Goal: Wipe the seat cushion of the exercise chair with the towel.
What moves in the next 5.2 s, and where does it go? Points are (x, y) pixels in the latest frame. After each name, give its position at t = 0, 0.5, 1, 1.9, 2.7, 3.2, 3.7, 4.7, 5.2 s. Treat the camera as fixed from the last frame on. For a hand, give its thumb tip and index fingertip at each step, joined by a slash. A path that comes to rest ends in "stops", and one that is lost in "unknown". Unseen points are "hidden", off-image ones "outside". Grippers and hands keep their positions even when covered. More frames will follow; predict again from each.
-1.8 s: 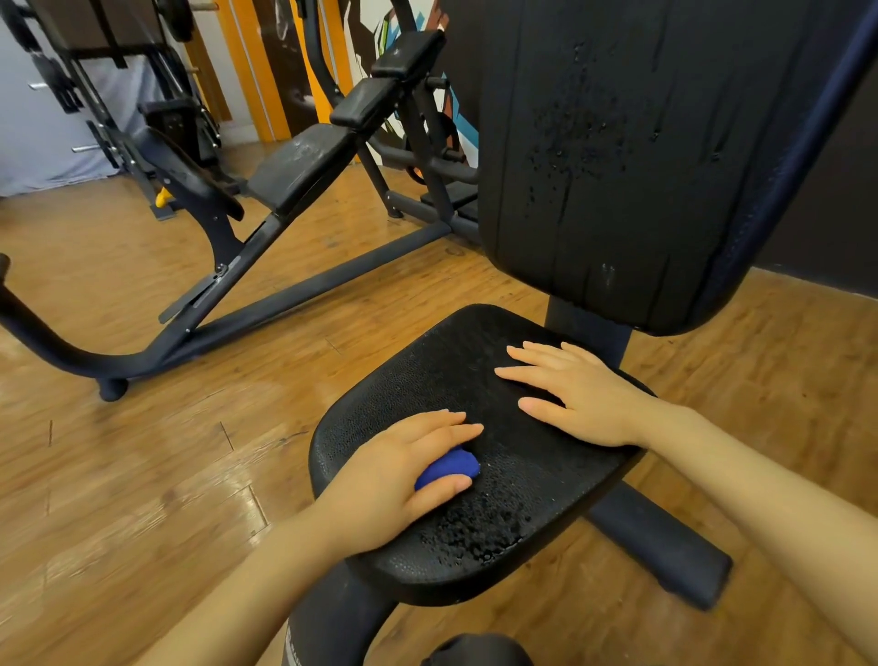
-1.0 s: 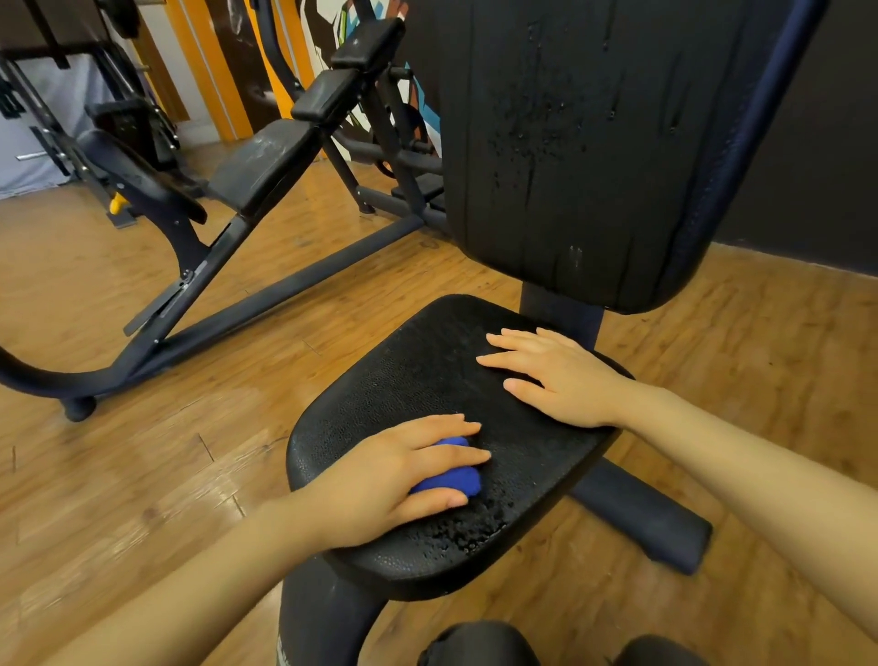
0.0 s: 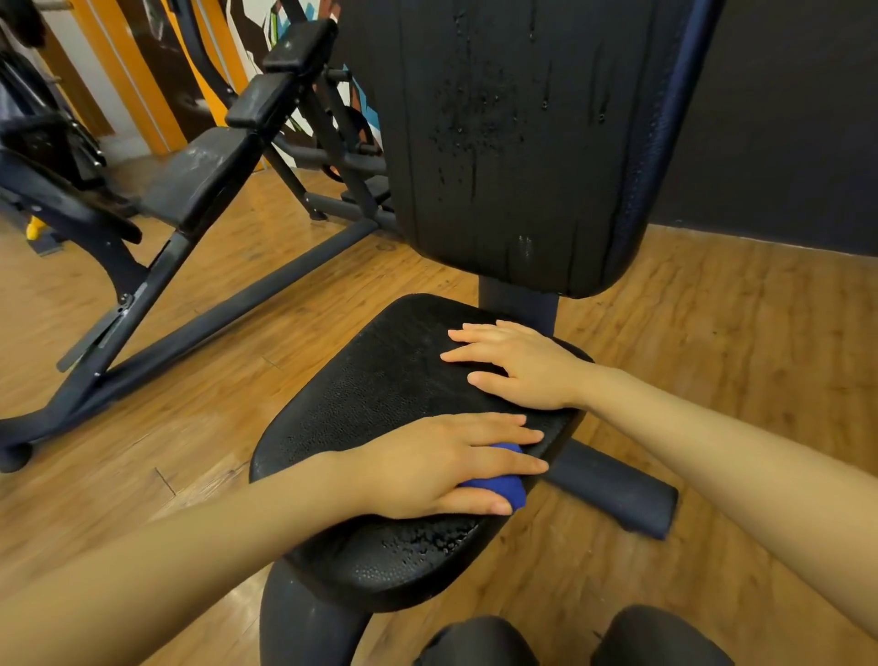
blue towel with black edge: (499, 482) (428, 511) (467, 496) (338, 449) (390, 296) (370, 330) (384, 313) (331, 361) (260, 431)
left hand: (507, 492)/(537, 451) (430, 525)/(465, 480) (473, 523)/(508, 475) (344, 472)/(368, 438) (395, 294)/(406, 279) (372, 332)/(393, 321) (387, 303)/(404, 289) (336, 363)/(357, 342) (273, 428)/(294, 400)
right hand: (467, 371)/(441, 350) (469, 373)/(443, 350) (469, 373)/(442, 349) (468, 372)/(440, 350) (395, 366)/(414, 319) (392, 367)/(412, 321) (388, 366)/(411, 322) (395, 369)/(412, 323) (397, 371)/(413, 327)

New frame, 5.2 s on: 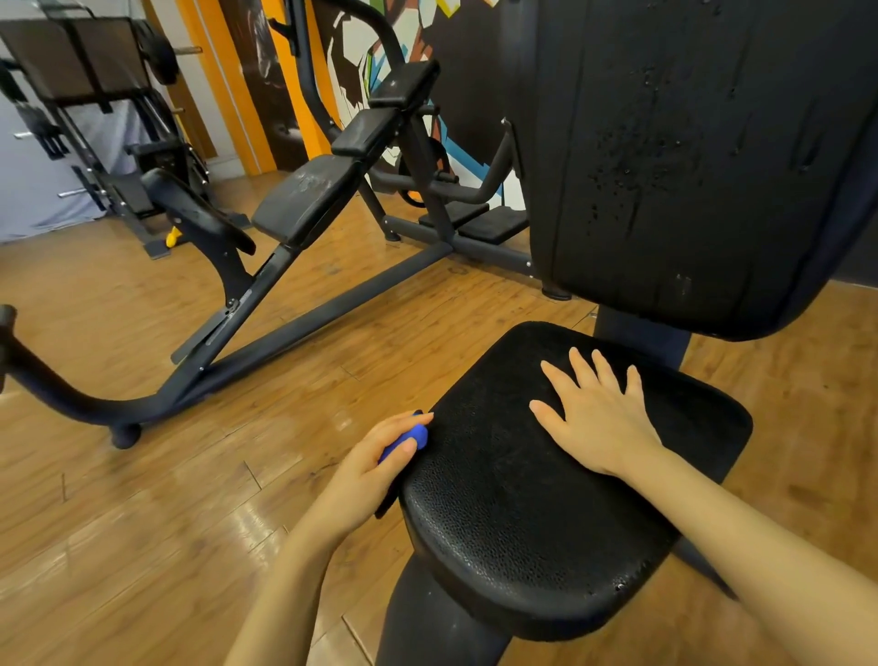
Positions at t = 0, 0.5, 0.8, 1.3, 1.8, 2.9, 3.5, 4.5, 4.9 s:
blue towel with black edge: (407, 441) (427, 408) (404, 457) (455, 414) (515, 410) (559, 416) (698, 400) (770, 422) (738, 401)
left hand: (419, 439)/(438, 415) (425, 403)/(447, 396) (412, 456)/(420, 431) (474, 430)/(469, 398) (530, 417)/(520, 368) (500, 464)/(469, 420) (586, 384)/(586, 354) stops
right hand: (532, 397)/(543, 354) (532, 397)/(543, 354) (533, 397)/(544, 354) (534, 396)/(545, 353) (552, 385)/(547, 354) (557, 423)/(543, 382) (702, 408)/(701, 361) (774, 410)/(778, 380) (721, 387)/(727, 365)

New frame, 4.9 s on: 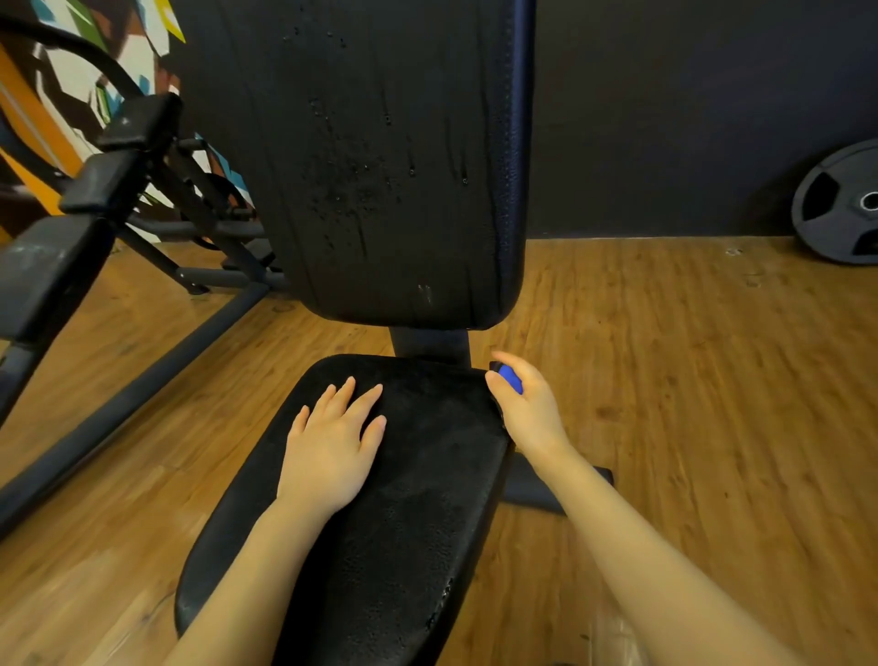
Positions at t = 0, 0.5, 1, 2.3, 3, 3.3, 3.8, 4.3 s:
blue towel with black edge: (508, 378) (509, 410) (533, 386) (503, 497) (487, 519) (481, 538) (466, 623) (441, 658)
left hand: (378, 411)/(376, 375) (380, 409)/(379, 376) (379, 409)/(378, 377) (380, 417)/(380, 381) (374, 448)/(374, 408) (374, 466)/(369, 421) stops
right hand: (490, 371)/(493, 348) (497, 401)/(515, 370) (516, 378)/(532, 354) (476, 480)/(506, 433) (455, 497)/(487, 453) (451, 516)/(483, 471) (435, 603)/(464, 540) (403, 639)/(439, 567)

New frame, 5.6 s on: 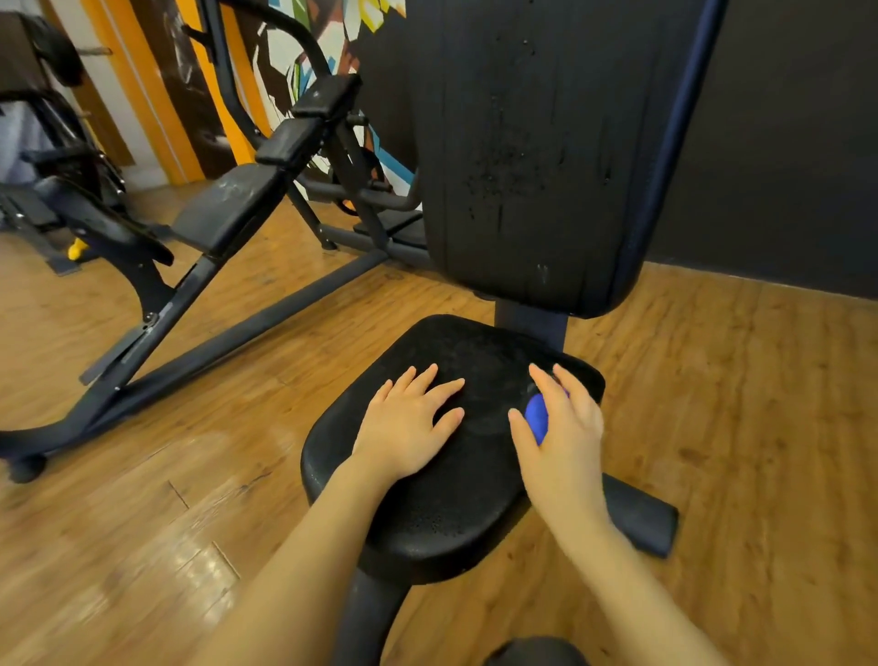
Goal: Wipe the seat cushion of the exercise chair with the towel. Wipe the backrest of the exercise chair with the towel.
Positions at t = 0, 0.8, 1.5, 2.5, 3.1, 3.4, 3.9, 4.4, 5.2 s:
blue towel with black edge: (536, 416) (500, 377) (505, 376) outside outside outside outside outside outside
left hand: (459, 405)/(461, 373) (453, 407)/(454, 377) (443, 376)/(445, 351) outside outside outside stops
right hand: (512, 408)/(531, 361) (483, 378)/(481, 348) (484, 370)/(477, 334) outside outside outside outside outside outside

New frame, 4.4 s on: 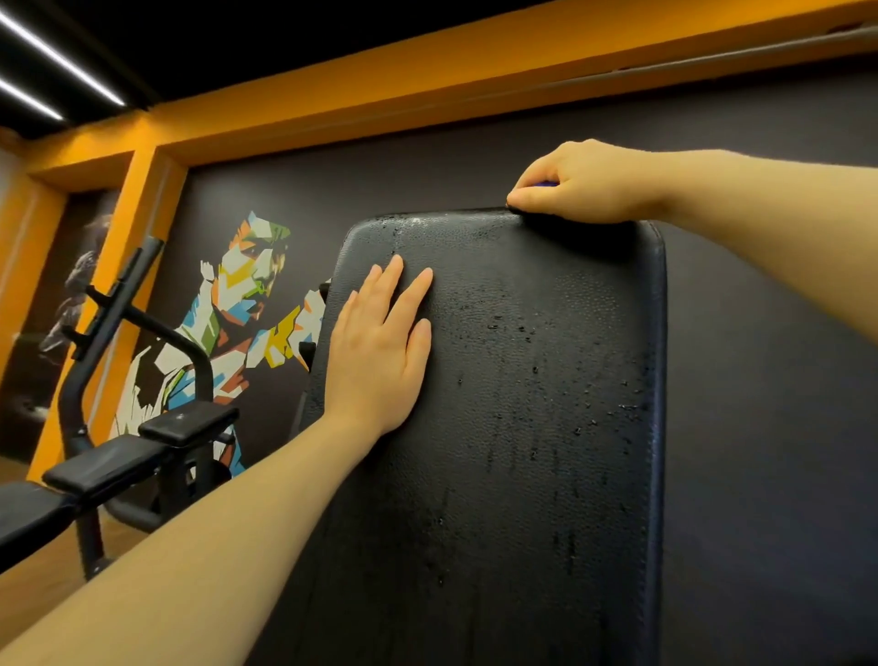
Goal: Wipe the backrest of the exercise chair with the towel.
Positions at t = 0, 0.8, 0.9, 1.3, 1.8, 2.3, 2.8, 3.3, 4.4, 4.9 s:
blue towel with black edge: (545, 185) (492, 211) (507, 223) (493, 251) (486, 267) (497, 273) (501, 309) (527, 252) (562, 246) (547, 341)
right hand: (506, 194)/(507, 204) (473, 236)/(479, 229) (476, 268)/(481, 254) (477, 277)/(469, 238) (471, 292)/(482, 257) (485, 291)/(483, 251) (487, 330)/(489, 291) (515, 265)/(513, 227) (551, 263)/(550, 234) (535, 356)/(531, 314)

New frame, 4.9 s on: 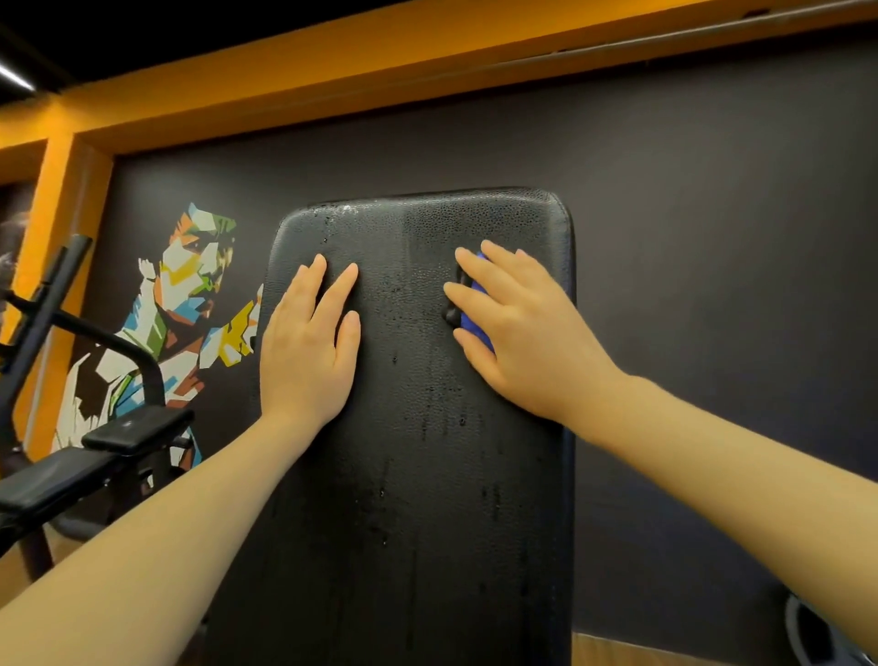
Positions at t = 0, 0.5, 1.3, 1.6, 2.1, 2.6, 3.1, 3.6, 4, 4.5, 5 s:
blue towel with black edge: (472, 316) (514, 210) (499, 304) (453, 230) (429, 288) (410, 258) (375, 242) (372, 271) (374, 236) (371, 286) (368, 282)
left hand: (349, 310)/(345, 266) (348, 310)/(344, 266) (346, 313)/(344, 268) (345, 316)/(343, 269) (346, 316)/(343, 271) (338, 335)/(335, 288) (336, 336)/(335, 289) (337, 337)/(335, 292) (336, 337)/(334, 292) (329, 355)/(302, 308) (331, 330)/(274, 313)
right hand: (460, 330)/(457, 292) (496, 223)/(500, 183) (483, 310)/(482, 274) (446, 245)/(452, 218) (417, 312)/(413, 276) (402, 281)/(402, 246) (366, 260)/(367, 227) (366, 287)/(368, 260) (367, 250)/(364, 210) (355, 307)/(358, 274) (364, 300)/(339, 245)

